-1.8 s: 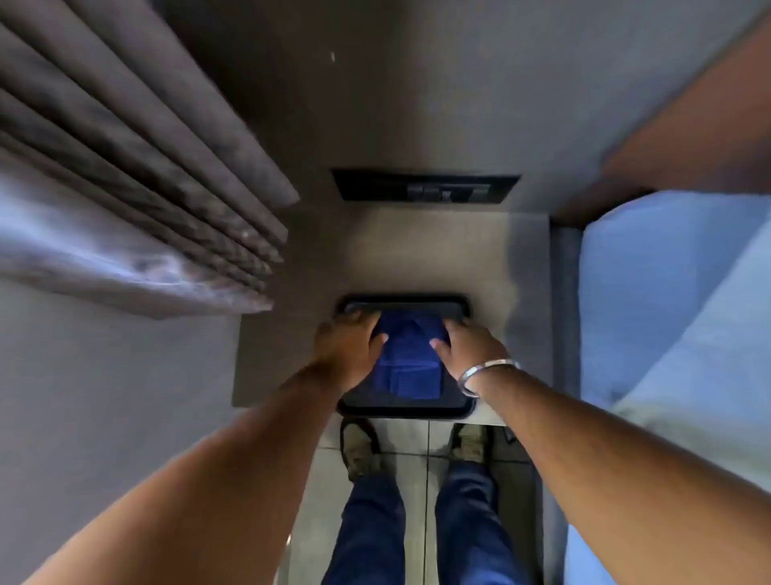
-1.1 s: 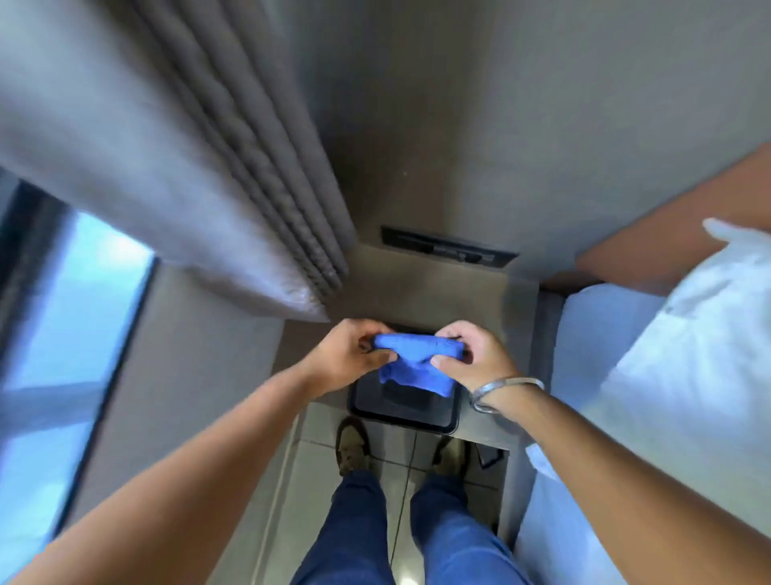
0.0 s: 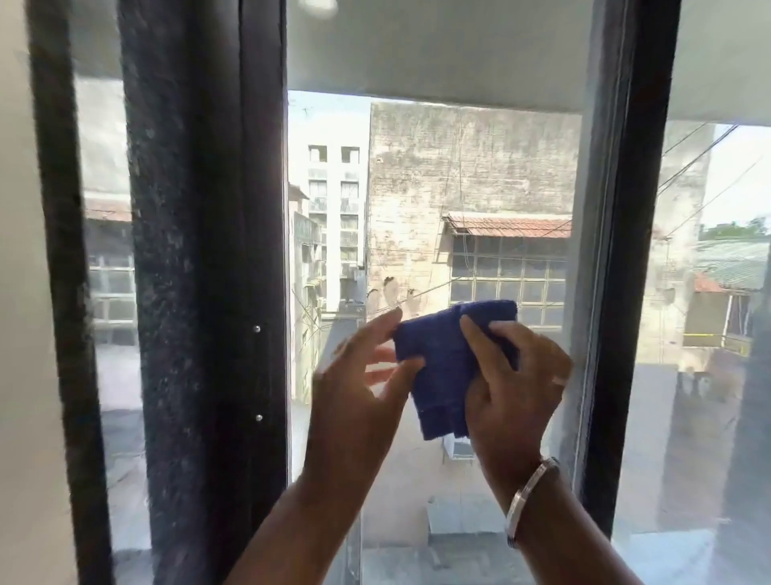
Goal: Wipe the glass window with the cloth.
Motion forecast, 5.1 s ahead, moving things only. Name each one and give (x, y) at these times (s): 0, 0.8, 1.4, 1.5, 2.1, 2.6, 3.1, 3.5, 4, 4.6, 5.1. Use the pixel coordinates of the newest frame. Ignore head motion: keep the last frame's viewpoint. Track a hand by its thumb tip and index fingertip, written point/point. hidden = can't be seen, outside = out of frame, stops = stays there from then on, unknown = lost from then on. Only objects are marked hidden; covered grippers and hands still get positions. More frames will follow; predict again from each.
folded blue cloth: (453, 359) (487, 363) (481, 333) (450, 420) (428, 415) (497, 346) (475, 382) (525, 344) (499, 282) (423, 379) (383, 427)
left hand: (419, 350)/(412, 315) (367, 422)/(319, 374) (365, 421)/(322, 370) (367, 421)/(323, 371) (362, 248)/(344, 179) (356, 243)/(338, 177) (354, 246)/(341, 180) (351, 248)/(338, 181) (352, 248)/(341, 182) stops
right hand: (477, 339)/(482, 312) (487, 386)/(472, 331) (457, 359)/(464, 310) (451, 436)/(429, 396) (430, 443)/(396, 410) (474, 362)/(466, 321) (436, 402)/(447, 354) (493, 360)/(512, 312) (458, 297)/(487, 251) (388, 419)/(382, 366) (374, 471)/(346, 426)

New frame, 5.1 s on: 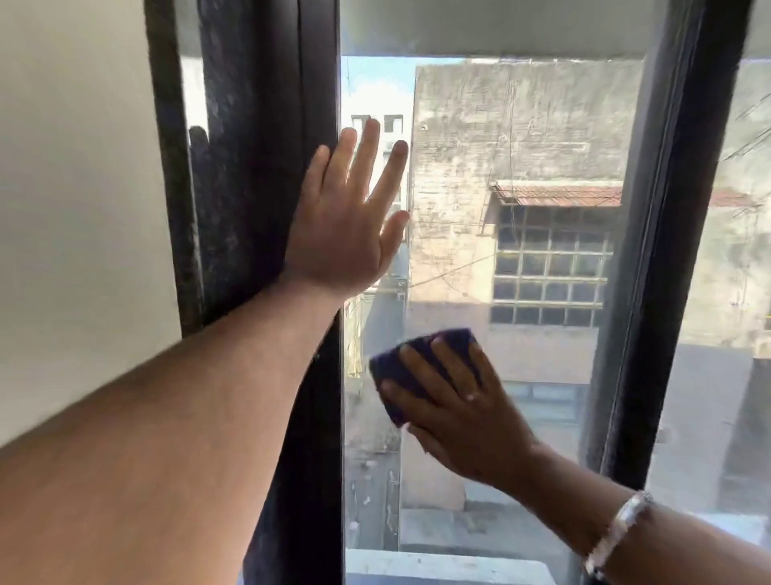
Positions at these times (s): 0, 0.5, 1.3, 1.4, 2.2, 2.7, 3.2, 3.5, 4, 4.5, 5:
folded blue cloth: (425, 372) (493, 240) (509, 347) (557, 249) (769, 351) outside outside outside outside outside outside
left hand: (399, 207)/(391, 143) (392, 205)/(391, 140) (390, 205)/(391, 140) (389, 207)/(390, 142) (657, 237)/(652, 149) (726, 245)/(705, 162) (735, 249)/(700, 163) (750, 248)/(702, 161) (763, 254)/(712, 163) (765, 259)/(719, 164) (758, 256)/(718, 167)
right hand: (416, 410)/(392, 368) (452, 275)/(455, 220) (513, 379)/(473, 339) (526, 282)/(520, 225) (739, 378)/(746, 321) outside outside (769, 342)/(767, 301) outside outside outside

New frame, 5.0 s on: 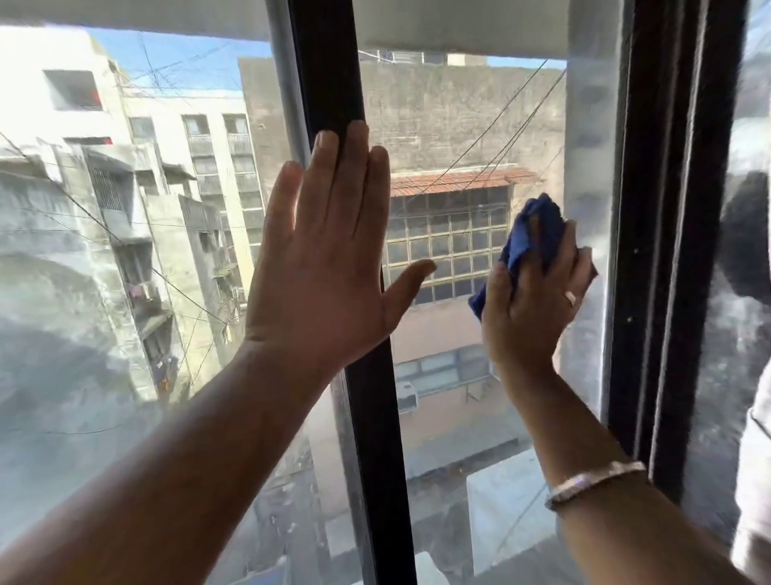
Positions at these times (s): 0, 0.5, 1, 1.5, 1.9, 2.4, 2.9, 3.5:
folded blue cloth: (532, 253) (556, 236) (534, 218) (527, 177) (544, 298) (544, 294) (459, 391) (563, 556)
left hand: (431, 249)/(371, 144) (373, 262)/(317, 146) (371, 262)/(321, 149) (371, 261)/(322, 149) (370, 262)/(319, 147) (370, 267)/(320, 153) (369, 256)/(318, 149) (557, 559)/(522, 456)
right hand: (505, 260)/(527, 223) (532, 242)/(548, 202) (511, 230)/(524, 184) (508, 188)/(514, 136) (515, 315)/(512, 274) (519, 312)/(517, 267) (438, 432)/(429, 370) (564, 581)/(593, 553)

